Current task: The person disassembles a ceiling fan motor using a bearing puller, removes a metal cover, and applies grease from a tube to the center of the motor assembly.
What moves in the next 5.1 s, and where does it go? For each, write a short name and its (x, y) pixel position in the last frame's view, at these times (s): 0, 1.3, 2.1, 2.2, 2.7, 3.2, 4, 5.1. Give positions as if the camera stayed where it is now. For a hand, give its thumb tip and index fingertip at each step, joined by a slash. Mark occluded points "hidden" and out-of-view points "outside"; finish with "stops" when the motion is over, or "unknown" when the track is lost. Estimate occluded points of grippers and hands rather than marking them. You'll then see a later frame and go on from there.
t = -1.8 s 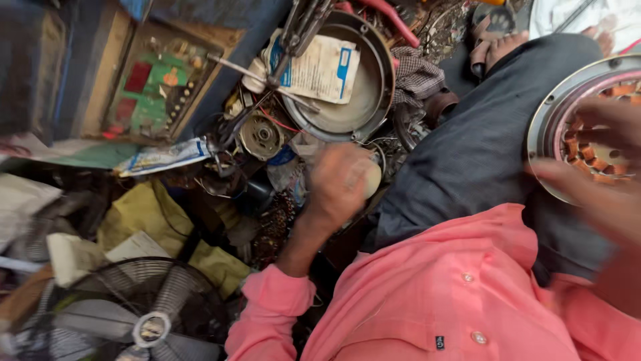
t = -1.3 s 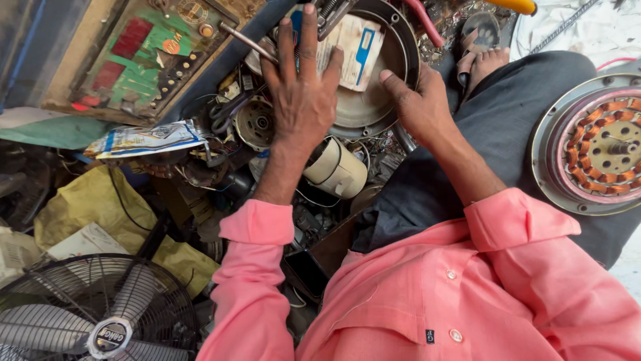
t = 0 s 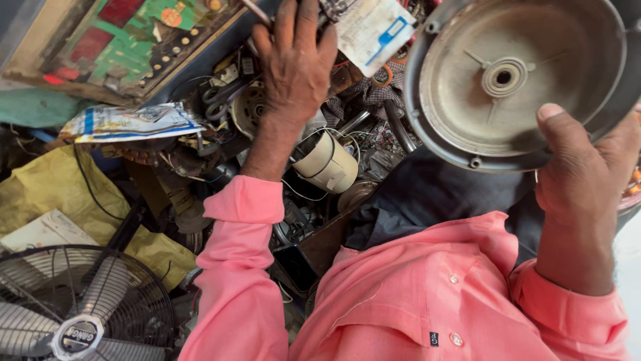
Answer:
round grey metal motor cover: (516, 72) hidden (385, 98) (399, 93) (433, 68) (412, 82) (415, 102) (410, 90)
checkered cloth rag: (376, 92) (376, 92) (376, 92) (376, 95) (378, 109) (381, 124) (397, 93) hidden
left hand: (323, 33)/(324, 25) (327, 97)/(321, 96) (378, 139)/(384, 132) (393, 137)/(391, 129) (357, 108)/(351, 106) (376, 115)/(377, 104) (395, 66)/(399, 58) (397, 60)/(399, 47)
right hand: (548, 117)/(574, 79) (484, 87)/(470, 81) (398, 84)/(421, 77) (409, 83)/(434, 64) (434, 68)/(466, 39) (426, 71)/(432, 51) (420, 72)/(428, 79) (431, 52)/(445, 40)

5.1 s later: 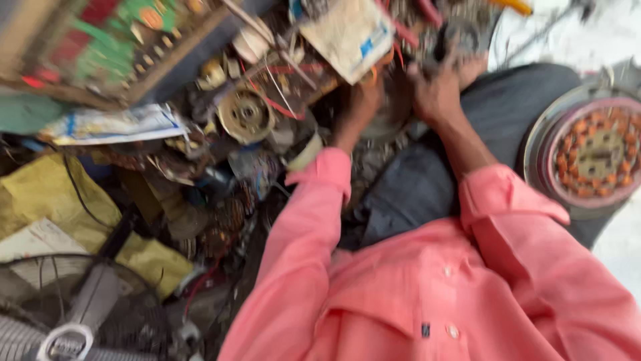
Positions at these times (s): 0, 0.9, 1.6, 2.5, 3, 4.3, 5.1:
round grey metal motor cover: (391, 102) (391, 89) (431, 125) (500, 76) (415, 38) (359, 61) (359, 61)
blue and white grease pouch: (349, 35) (349, 35) (344, 31) (348, 17) (349, 117) (343, 153) (344, 159)
left hand: (378, 71)/(380, 57) (372, 60)/(371, 45) (343, 80)/(345, 51) (349, 57)/(346, 29) (331, 167)/(324, 152) (322, 118)/(313, 109) (344, 139)/(324, 141)
right hand: (411, 64)/(425, 51) (421, 56)/(428, 57) (480, 98)/(478, 112) (586, 72)/(560, 75) (475, 47)/(471, 57) (364, 134)/(362, 130) (355, 145)/(360, 143)

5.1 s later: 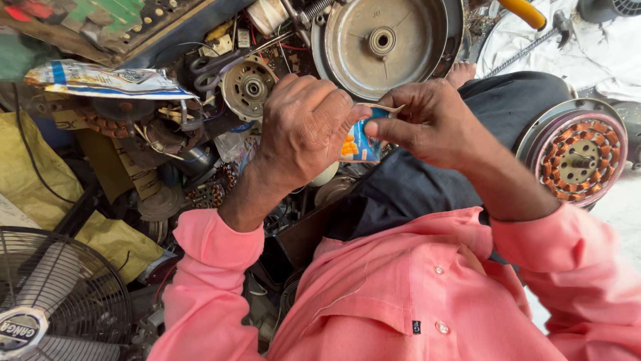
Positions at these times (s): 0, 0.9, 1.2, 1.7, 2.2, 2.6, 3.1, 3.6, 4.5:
blue and white grease pouch: (361, 138) (357, 142) (355, 143) (385, 51) (388, 49) (406, 53) (416, 56) (396, 51) (483, 61)
left hand: (371, 112)/(350, 111) (370, 116)/(340, 102) (378, 123)/(342, 108) (376, 79)/(376, 68) (391, 55)/(384, 46) (391, 58)/(382, 52) (399, 59)/(383, 64) (398, 55)/(386, 67) (383, 74)/(394, 38)
right hand: (371, 126)/(374, 126) (339, 146)/(342, 134) (342, 157)/(338, 140) (386, 68)/(388, 63) (399, 66)/(405, 52) (405, 66)/(409, 59) (414, 61)/(407, 57) (411, 46)/(405, 57) (455, 79)/(462, 63)

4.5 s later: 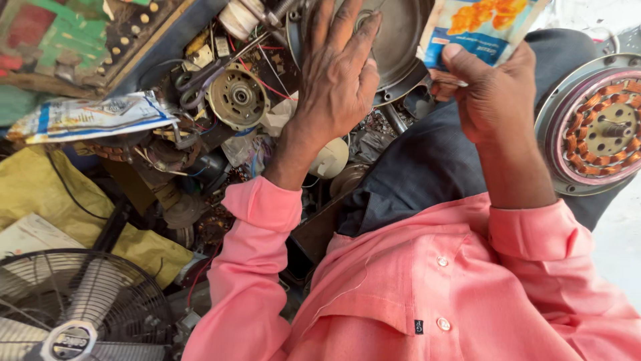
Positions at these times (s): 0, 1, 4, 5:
blue and white grease pouch: (481, 25) (498, 15) (499, 52) (461, 60)
left hand: (367, 60)/(373, 15) (350, 72)/(347, 36) (354, 59)/(366, 46) (363, 91)/(352, 69)
right hand: (449, 52)/(457, 31) (462, 38)/(464, 27) (528, 23)/(524, 24) (481, 43)/(463, 35)

